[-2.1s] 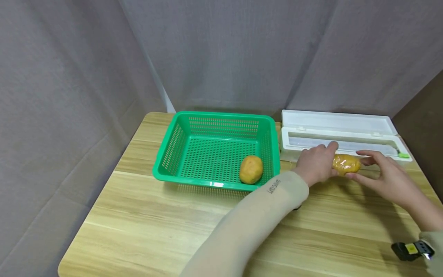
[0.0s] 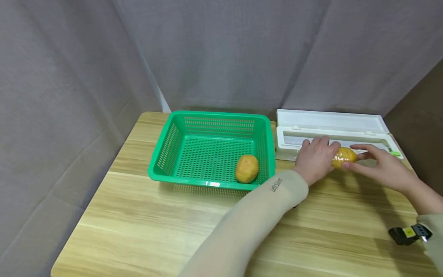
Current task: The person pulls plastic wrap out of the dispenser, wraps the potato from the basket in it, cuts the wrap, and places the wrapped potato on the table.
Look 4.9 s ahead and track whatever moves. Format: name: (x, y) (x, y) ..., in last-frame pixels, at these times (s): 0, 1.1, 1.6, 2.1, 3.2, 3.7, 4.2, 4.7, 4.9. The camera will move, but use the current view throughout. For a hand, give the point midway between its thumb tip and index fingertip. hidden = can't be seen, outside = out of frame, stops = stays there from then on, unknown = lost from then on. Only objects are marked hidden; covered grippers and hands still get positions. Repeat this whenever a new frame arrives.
plastic-wrapped potato: (343, 158) (343, 153) (341, 152) (340, 150) (344, 149) (345, 146) (349, 141) (357, 127) (359, 123)
clear plastic wrap sheet: (343, 156) (342, 152) (340, 151) (338, 150) (343, 149) (343, 147) (346, 142) (354, 131) (355, 128)
left hand: (342, 158) (341, 156) (342, 152) (342, 150) (338, 141) (336, 141) (340, 132) (346, 118) (348, 114)
right hand: (354, 155) (353, 149) (345, 152) (348, 152) (351, 150) (352, 148) (353, 142) (364, 130) (367, 125)

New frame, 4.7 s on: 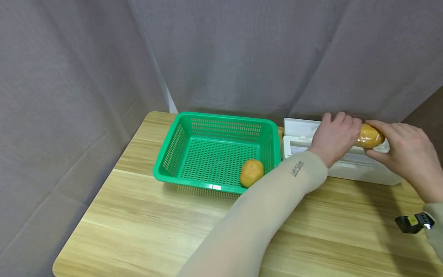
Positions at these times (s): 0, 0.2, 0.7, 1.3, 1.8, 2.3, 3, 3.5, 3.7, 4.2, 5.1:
plastic-wrapped potato: (368, 135) (370, 132) (379, 123) (387, 142) (369, 184) (351, 189) (342, 187) stops
clear plastic wrap sheet: (364, 139) (366, 136) (373, 131) (380, 147) (366, 181) (349, 185) (342, 184) (340, 183) (340, 183) (338, 182) (346, 184)
left hand: (357, 126) (359, 122) (367, 114) (372, 131) (357, 177) (348, 191) (343, 187) (340, 187) (340, 188) (339, 186) (349, 183)
right hand: (375, 139) (378, 134) (387, 123) (393, 142) (374, 184) (360, 189) (348, 188) (348, 188) (346, 186) (346, 186) (353, 187)

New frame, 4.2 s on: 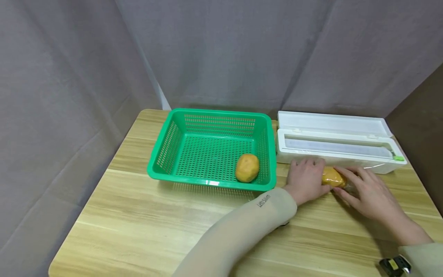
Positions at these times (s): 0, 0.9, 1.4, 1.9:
plastic-wrapped potato: (332, 177) (334, 178) (338, 182) (342, 186)
clear plastic wrap sheet: (332, 174) (340, 175) (358, 185) (358, 188)
left hand: (333, 178) (343, 174) (358, 166) (368, 161)
right hand: (339, 177) (346, 178) (375, 166) (403, 157)

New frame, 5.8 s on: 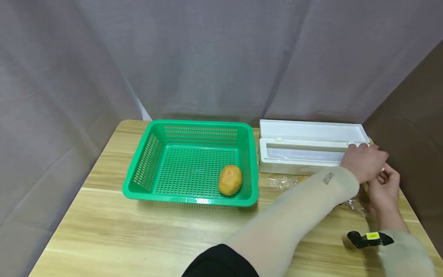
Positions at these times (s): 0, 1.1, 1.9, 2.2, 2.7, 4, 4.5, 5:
left hand: (386, 163) (387, 163) (389, 161) (388, 161) (387, 162) (379, 162) (362, 158) unknown

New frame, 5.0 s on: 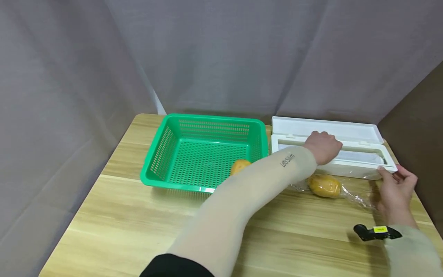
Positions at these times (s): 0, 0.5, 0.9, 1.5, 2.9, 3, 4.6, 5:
clear plastic wrap sheet: (328, 184) (328, 184) (328, 184) (328, 184) (318, 191) (319, 191) (319, 194) (320, 195)
right hand: (393, 167) (393, 166) (393, 167) (394, 166) (394, 177) (394, 178) unknown

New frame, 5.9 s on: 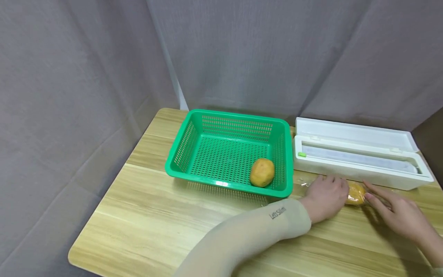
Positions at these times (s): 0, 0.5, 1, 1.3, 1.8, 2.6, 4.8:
plastic-wrapped potato: (351, 193) (350, 194) (345, 198) (338, 199) (329, 203) (319, 213) (323, 217)
clear plastic wrap sheet: (353, 192) (352, 193) (346, 197) (341, 199) (332, 202) (317, 221) (320, 226)
left hand: (350, 189) (347, 190) (342, 193) (336, 195) (330, 209) (317, 216) (323, 222)
right hand: (370, 187) (368, 189) (363, 191) (357, 192) (345, 193) (330, 197) unknown

